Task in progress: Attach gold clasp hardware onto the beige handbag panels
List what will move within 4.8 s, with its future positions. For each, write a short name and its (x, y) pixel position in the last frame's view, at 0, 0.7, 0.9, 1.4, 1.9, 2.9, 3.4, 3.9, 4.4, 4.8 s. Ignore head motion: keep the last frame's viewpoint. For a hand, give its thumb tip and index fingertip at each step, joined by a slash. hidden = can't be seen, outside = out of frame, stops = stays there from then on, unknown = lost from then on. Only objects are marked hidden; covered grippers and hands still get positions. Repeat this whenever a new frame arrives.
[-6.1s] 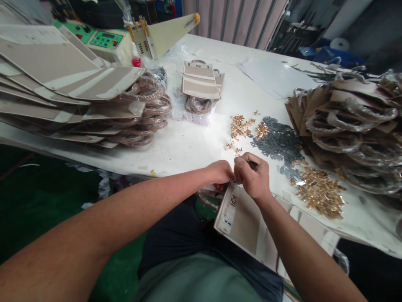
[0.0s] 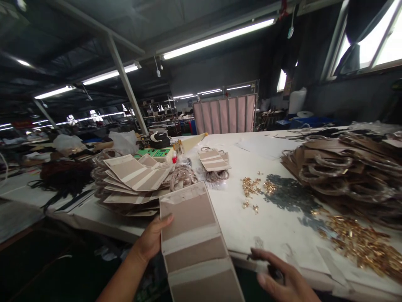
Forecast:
beige handbag panel with handles: (196, 252) (214, 256) (220, 257) (236, 252) (233, 258) (226, 256) stops
dark metal hand tool: (267, 267) (281, 261) (282, 296) outside (287, 258) (283, 256) (282, 255) (281, 257) (301, 213) (307, 212)
left hand: (175, 218)/(182, 212) (209, 210)/(211, 199) (234, 223)/(233, 218) (264, 233)/(262, 235) (262, 241)/(264, 243) (267, 257)/(262, 237) (266, 258)/(263, 237) (265, 256)/(264, 235) (261, 257)/(261, 235) (266, 260)/(263, 237)
right hand: (255, 269)/(250, 251) (261, 258)/(250, 241) (265, 289)/(255, 282) outside (277, 254)/(270, 246) (276, 251)/(270, 239) (277, 254)/(270, 239) (275, 254)/(267, 238) (295, 218)/(293, 212) (306, 219)/(305, 217)

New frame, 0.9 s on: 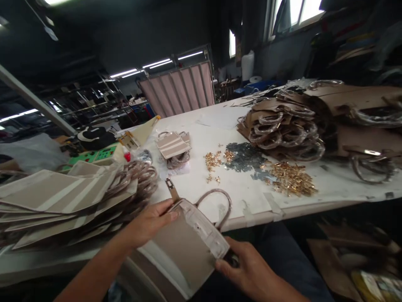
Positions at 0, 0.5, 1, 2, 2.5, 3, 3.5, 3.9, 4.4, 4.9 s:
beige handbag panel with handles: (173, 256) (194, 238) (193, 244) (188, 244) (188, 241) (185, 242) (184, 245) stops
dark metal hand tool: (232, 259) (260, 264) (240, 219) (239, 217) (239, 216) (238, 218) (250, 175) (256, 172) (255, 171) (227, 198)
left hand: (181, 216)/(186, 207) (222, 205)/(221, 207) (221, 212)/(224, 213) (226, 225)/(222, 208) (226, 225)/(223, 208) (225, 224)/(223, 206) (222, 226)/(221, 207) (226, 227)/(223, 208) (226, 227)/(222, 208) (224, 224)/(221, 207)
right hand: (217, 264)/(211, 258) (245, 262)/(245, 267) (233, 219)/(228, 214) (233, 215)/(229, 206) (235, 217)/(230, 206) (233, 218)/(226, 207) (246, 180)/(245, 176) (255, 177)/(255, 176) (256, 176)/(256, 176) (222, 206)/(224, 207)

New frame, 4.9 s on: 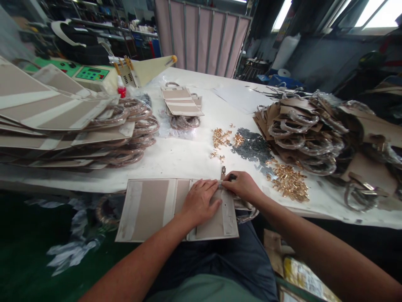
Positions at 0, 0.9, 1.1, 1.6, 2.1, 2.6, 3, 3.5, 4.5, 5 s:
beige handbag panel with handles: (178, 209) (175, 211) (176, 210) (178, 210) (179, 208) (179, 209) (179, 208) (178, 207) (181, 207) (186, 215)
dark metal hand tool: (231, 178) (241, 165) (242, 149) (235, 146) (240, 184) (230, 196) (231, 197) (231, 199) (228, 175) (239, 174)
small gray metal backing plate: hidden hidden hidden hidden (229, 189) (225, 205) (225, 207) (225, 206) (227, 205) (228, 205)
left hand: (219, 200)/(220, 184) (217, 188)/(223, 186) (216, 188)/(223, 185) (216, 188)/(222, 185) (221, 189)/(223, 186) (220, 190)/(223, 188) (220, 190)/(223, 187) (221, 190)/(223, 187) (217, 185)/(219, 184) (225, 184)/(215, 186)
right hand: (223, 184)/(224, 185) (233, 167)/(233, 169) (238, 153)/(237, 151) (234, 150)/(231, 149) (233, 191)/(231, 193) (230, 203)/(226, 206) (229, 202)/(226, 206) (228, 204)/(228, 204) (214, 170)/(224, 184) (235, 160)/(240, 176)

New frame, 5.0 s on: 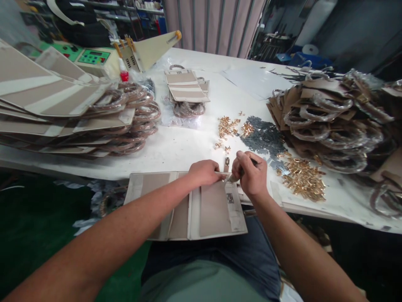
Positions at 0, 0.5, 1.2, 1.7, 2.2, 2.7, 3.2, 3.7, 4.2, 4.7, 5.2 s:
dark metal hand tool: (244, 168) (245, 162) (224, 174) (232, 170) (250, 169) (242, 171) (243, 171) (253, 184) (249, 186) (230, 188) (218, 190)
left hand: (228, 177)/(218, 178) (225, 175)/(219, 176) (220, 177)/(218, 179) (222, 173)/(218, 178) (223, 174)/(219, 177) (227, 202)/(224, 184) (221, 234)/(233, 206) (221, 232)/(232, 203) (221, 232)/(232, 204) (219, 231)/(232, 204) (219, 228)/(232, 203)
right hand: (240, 151)/(244, 170) (234, 152)/(241, 170) (210, 172)/(220, 183) (228, 158)/(235, 173) (237, 161)/(243, 177) (231, 163)/(237, 178) (232, 162)/(238, 178) (251, 170)/(258, 183) (263, 167)/(264, 179) (217, 183)/(227, 196) (202, 192)/(216, 200)

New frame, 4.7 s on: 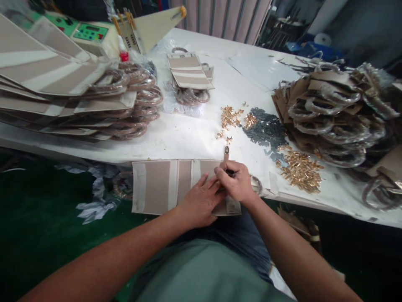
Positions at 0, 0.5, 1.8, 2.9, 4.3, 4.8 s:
beige handbag panel with handles: (186, 186) (186, 188) (186, 189) (213, 231) (218, 178) (244, 212)
dark metal hand tool: (231, 174) (219, 175) (244, 178) (342, 197) (289, 188) hidden
left hand: (216, 215)/(230, 191) (217, 212)/(231, 190) (218, 216)/(230, 193) (166, 195)/(179, 153) (181, 157)/(197, 150) unknown
right hand: (218, 169)/(227, 181) (203, 176)/(216, 184) (237, 167)/(242, 184) (309, 184)/(292, 160) (266, 179)/(268, 173) unknown

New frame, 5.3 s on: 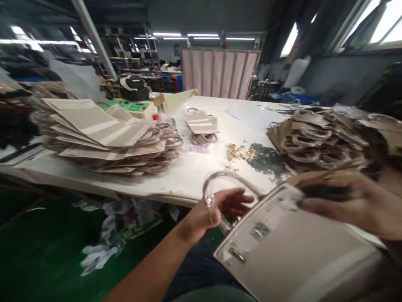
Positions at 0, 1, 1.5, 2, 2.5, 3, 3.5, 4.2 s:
beige handbag panel with handles: (301, 252) (270, 223) (271, 218) (266, 216) (266, 217) (265, 218) (268, 219) (279, 229)
dark metal hand tool: hidden (269, 185) (250, 195) (252, 199) (238, 184) (235, 192) (243, 197) (250, 202)
small gray metal backing plate: (237, 255) (233, 225) (234, 223) (233, 223) hidden hidden hidden (234, 231)
small gray metal backing plate: (260, 232) (236, 208) (237, 208) (235, 208) hidden hidden hidden (237, 212)
left hand: (217, 210)/(242, 191) (237, 209)/(234, 214) (237, 207)/(235, 212) (236, 207)/(236, 211) (236, 209)/(234, 212) (236, 208)/(234, 213) (237, 209)/(235, 213) (239, 212)/(235, 216)

